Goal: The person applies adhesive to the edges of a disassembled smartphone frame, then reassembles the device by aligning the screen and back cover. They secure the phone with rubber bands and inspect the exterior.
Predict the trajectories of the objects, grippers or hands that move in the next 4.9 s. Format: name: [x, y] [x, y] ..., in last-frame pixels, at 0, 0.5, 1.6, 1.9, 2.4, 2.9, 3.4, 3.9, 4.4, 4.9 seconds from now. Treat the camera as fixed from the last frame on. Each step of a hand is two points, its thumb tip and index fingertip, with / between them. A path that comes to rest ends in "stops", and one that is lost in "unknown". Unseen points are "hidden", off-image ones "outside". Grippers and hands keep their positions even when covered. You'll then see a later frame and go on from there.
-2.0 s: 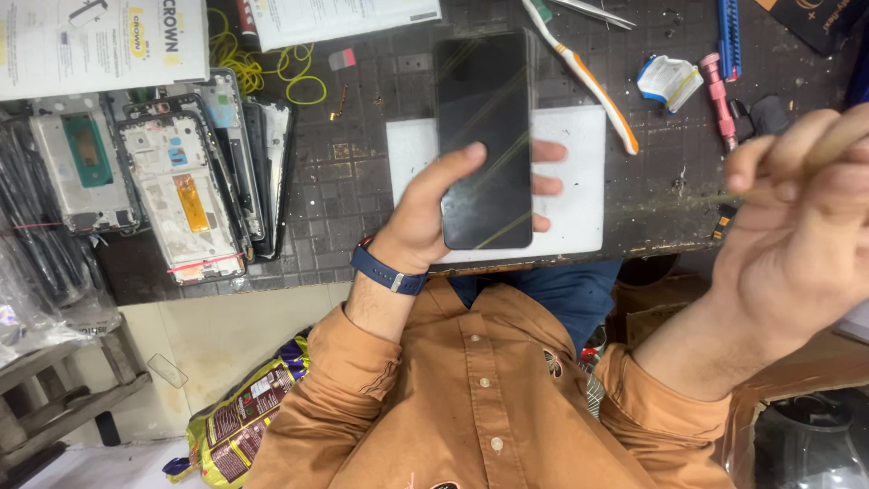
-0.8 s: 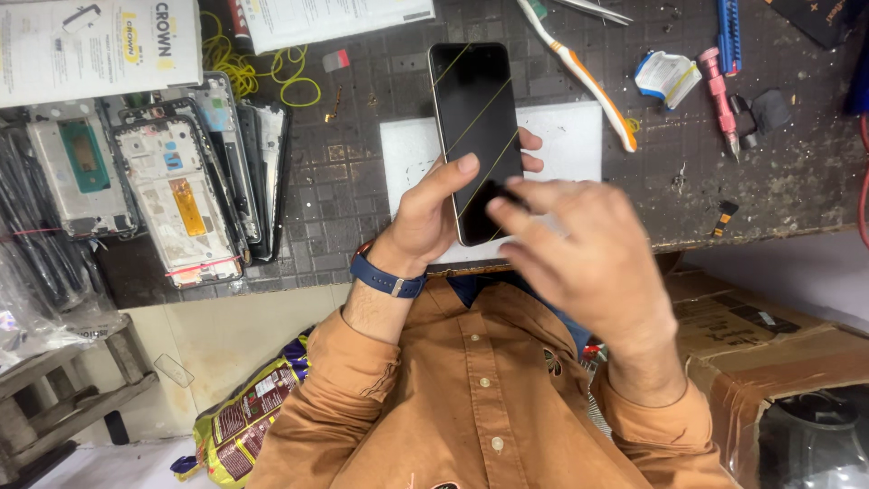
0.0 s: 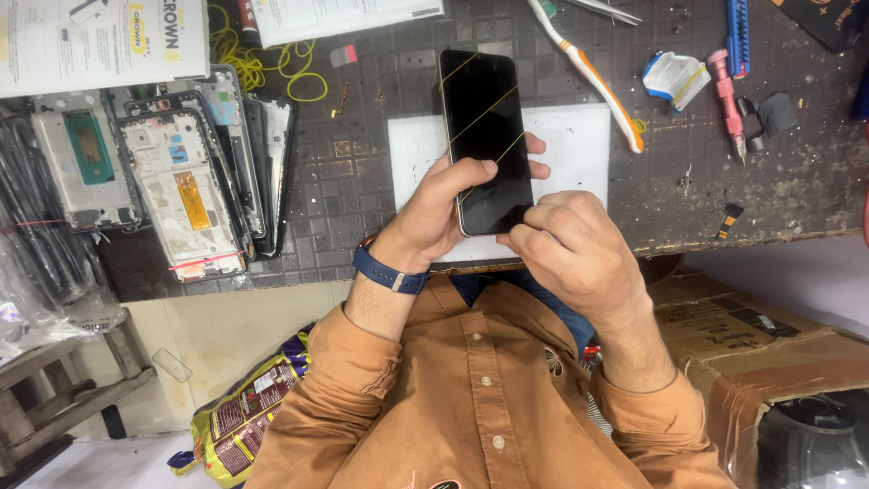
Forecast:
smartphone body frame: [486, 143] [479, 138] [500, 133] [511, 142] [514, 188] [570, 228] [591, 260] [594, 259] [563, 241] [553, 211]
black phone screen panel: [486, 143] [479, 138] [500, 133] [511, 142] [514, 188] [567, 221] [583, 251] [586, 248] [553, 239] [543, 215]
yellow rubber band: [485, 114] [474, 104] outside stops
white foam pad: [498, 183] [498, 183] [498, 183] [498, 183] [498, 183] [514, 198] stops
left hand: [490, 165]/[527, 133] [483, 156]/[518, 116] [453, 125]/[534, 107] [466, 120]/[546, 110] [504, 193]/[512, 142] [562, 304]/[573, 175] [606, 338]/[601, 217] [596, 308]/[596, 206] [556, 326]/[563, 191] [553, 248]/[498, 151]
right hand: [503, 242]/[516, 232] [499, 220]/[520, 227] [549, 196]/[565, 180] [557, 198]/[575, 180] [582, 200]/[597, 191] [657, 276]/[706, 131] [595, 289]/[609, 162] [595, 269]/[594, 154] [567, 321]/[567, 153] [571, 263]/[624, 214]

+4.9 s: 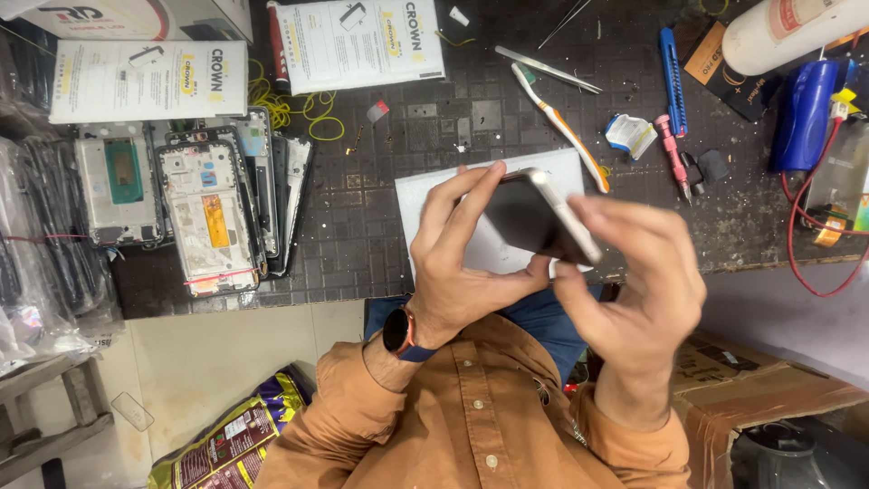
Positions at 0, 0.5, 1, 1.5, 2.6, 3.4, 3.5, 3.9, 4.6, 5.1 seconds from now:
left hand: [540, 253]/[498, 167] [527, 226]/[529, 181] [525, 232]/[536, 188] [524, 229]/[534, 185] [551, 285]/[529, 189] [557, 276]/[529, 185] [555, 275]/[525, 184] [557, 279]/[529, 180] [515, 250]/[523, 164] [520, 247]/[527, 170]
right hand: [555, 261]/[595, 215] [591, 239]/[627, 228] [592, 234]/[614, 226] [583, 237]/[594, 229] [562, 253]/[569, 190] [566, 252]/[571, 204] [568, 255]/[571, 208] [575, 249]/[577, 217] [561, 227]/[579, 191] [573, 221]/[583, 198]

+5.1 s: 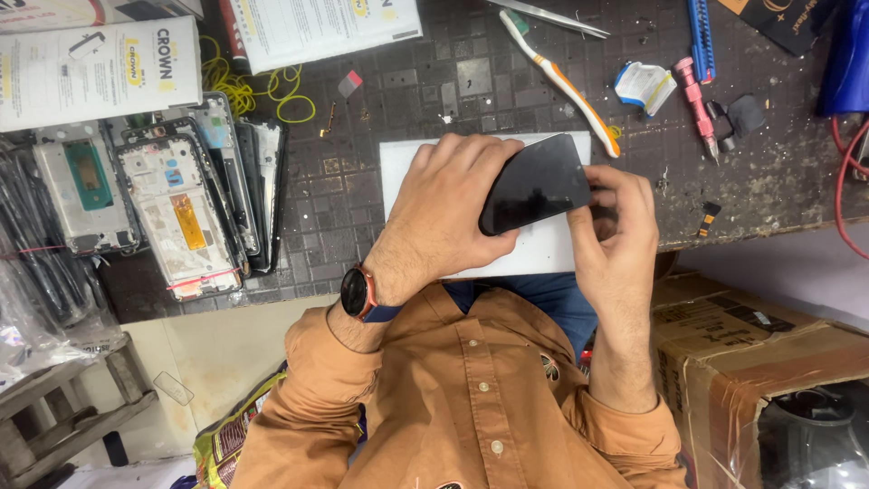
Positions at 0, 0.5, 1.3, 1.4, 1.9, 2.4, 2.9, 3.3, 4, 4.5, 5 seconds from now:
smartphone body frame: [519, 194] [519, 190] [495, 191] stops
black phone screen panel: [527, 187] [527, 185] [477, 218] [470, 222] [462, 233] [470, 233] stops
crumpled white and blue glue tube: [645, 86] [645, 86] [638, 85] [631, 87] [569, 164] [509, 184] [511, 175] [513, 173] [513, 171] [518, 170] [525, 167]
left hand: [512, 231]/[514, 144] [519, 230]/[525, 128] [484, 257]/[464, 161] [475, 264]/[454, 166] [470, 262]/[445, 173] stops
right hand: [572, 197]/[582, 169] [586, 201]/[584, 171] [632, 106]/[661, 64] [631, 99]/[648, 81] [564, 170]/[566, 147] [511, 185]/[493, 172] [519, 174]/[502, 168] [516, 171]/[504, 167] [522, 171]/[505, 167] [523, 165]/[512, 162] [530, 162]/[516, 160]

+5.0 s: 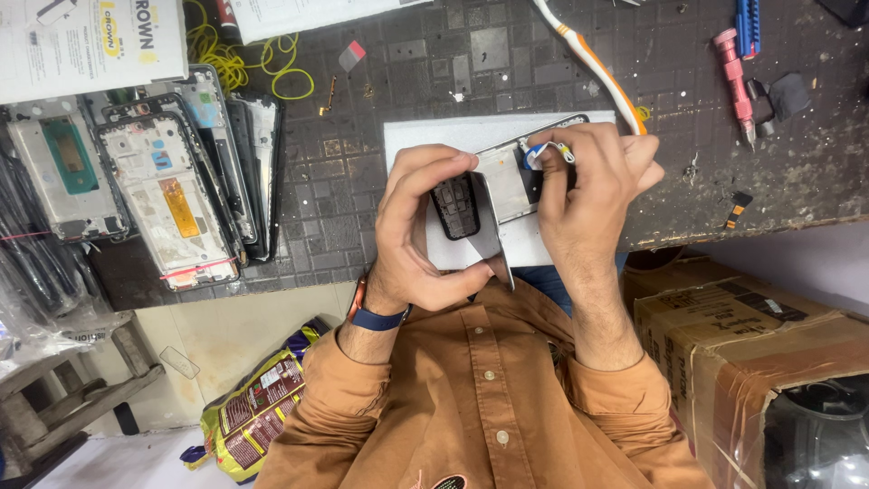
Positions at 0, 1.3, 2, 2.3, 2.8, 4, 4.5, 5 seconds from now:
smartphone body frame: [511, 178] [511, 178] [520, 177] [524, 197] [527, 205] stops
black phone screen panel: [490, 228] [487, 226] [496, 220] [490, 229] [497, 241] [504, 242] stops
crumpled white and blue glue tube: [549, 153] [567, 145] [597, 142] [619, 144] [625, 190] [602, 189] [606, 189] [613, 189]
left hand: [488, 260]/[463, 162] [482, 255]/[462, 159] [492, 258]/[477, 155] [490, 271]/[479, 168] [495, 280]/[491, 174] [501, 279]/[498, 177] stops
right hand: [553, 146]/[537, 143] [565, 137]/[554, 136] [594, 128]/[582, 136] [612, 128]/[603, 135] [617, 175]/[611, 181] [589, 173]/[589, 176] [595, 173]/[595, 175] [603, 170]/[599, 176]

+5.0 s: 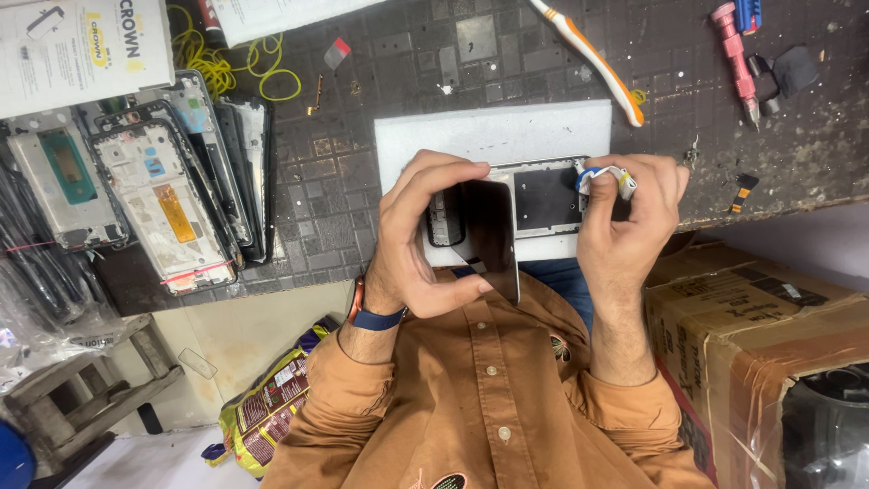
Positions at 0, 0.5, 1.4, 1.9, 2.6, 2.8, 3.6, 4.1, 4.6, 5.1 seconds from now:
crumpled white and blue glue tube: [606, 179] [612, 178] [622, 177] [625, 179] [626, 188] [626, 188] [527, 256] [521, 250] [524, 247] [527, 244]
right hand: [594, 161]/[592, 166] [599, 161]/[598, 167] [610, 161]/[607, 166] [615, 164]/[610, 172] [618, 173]/[607, 182] [620, 175]/[609, 183] [515, 248]/[515, 246] [506, 243]/[509, 237] [510, 242]/[514, 237] [512, 238]/[516, 236]

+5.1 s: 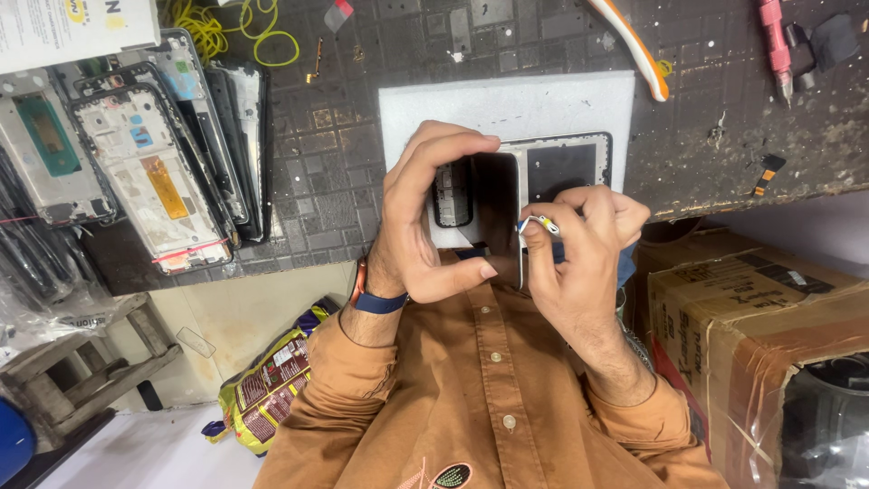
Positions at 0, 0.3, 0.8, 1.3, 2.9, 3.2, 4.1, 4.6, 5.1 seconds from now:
crumpled white and blue glue tube: [538, 225] [539, 227] [549, 228] [556, 226] [580, 217] [585, 217] [598, 215] [605, 214] [614, 214]
right hand: [523, 219]/[526, 217] [529, 219]/[528, 220] [539, 218]/[536, 220] [546, 217]/[544, 220] [570, 208]/[562, 213] [576, 208]/[568, 215] [589, 208]/[579, 213] [597, 206]/[589, 215] [606, 206]/[596, 219]

